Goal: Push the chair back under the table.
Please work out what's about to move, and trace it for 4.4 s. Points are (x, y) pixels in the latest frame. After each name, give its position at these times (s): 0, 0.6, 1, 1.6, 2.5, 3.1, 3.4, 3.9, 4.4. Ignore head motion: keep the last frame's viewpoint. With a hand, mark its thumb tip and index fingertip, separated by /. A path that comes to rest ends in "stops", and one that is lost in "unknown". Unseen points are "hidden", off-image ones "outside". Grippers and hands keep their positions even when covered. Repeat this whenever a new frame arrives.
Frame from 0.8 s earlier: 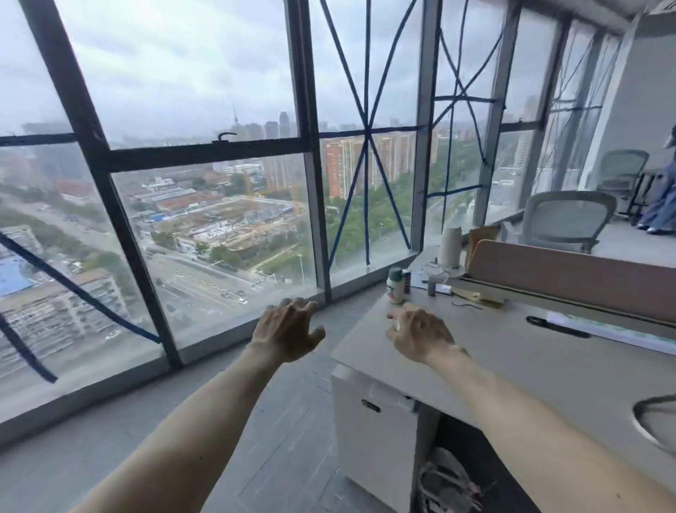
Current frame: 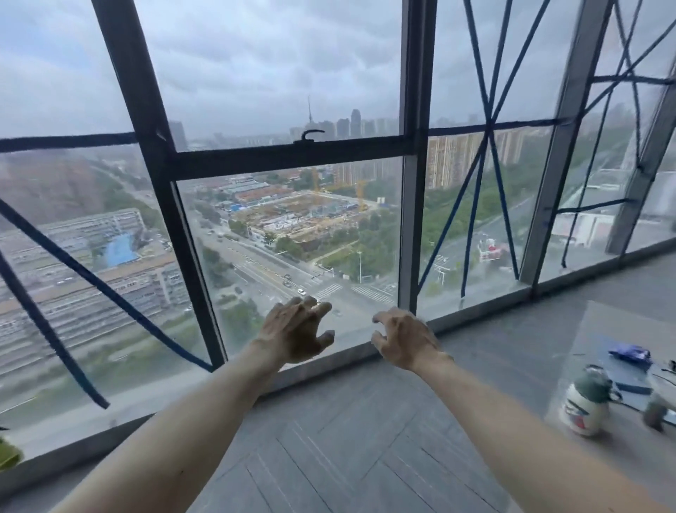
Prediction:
left hand: (333, 330)/(328, 305) (388, 235)/(389, 226) (473, 222)/(477, 216) (548, 212)/(558, 207) outside outside outside outside outside
right hand: (374, 330)/(375, 317) (431, 252)/(435, 249) (516, 236)/(524, 235) (586, 224)/(595, 225) outside outside outside outside outside

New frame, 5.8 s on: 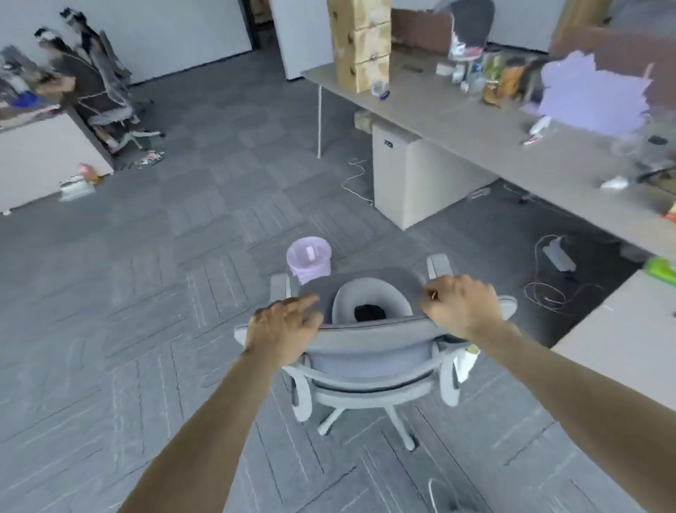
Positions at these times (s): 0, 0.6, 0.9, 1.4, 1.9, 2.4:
grey mesh office chair with neck pillow: (372, 354) (360, 343) (354, 328) (353, 277) (379, 240) (419, 215)
left hand: (312, 310)/(318, 301) (279, 249)/(300, 246) (271, 223)/(296, 222) (288, 167)/(307, 168) (329, 121)/(348, 128) (388, 98)/(405, 100)
right hand: (429, 299)/(433, 305) (373, 276)/(390, 261) (347, 260)/(368, 251) (329, 198)/(350, 196) (368, 158)/(375, 163) (425, 121)/(439, 126)

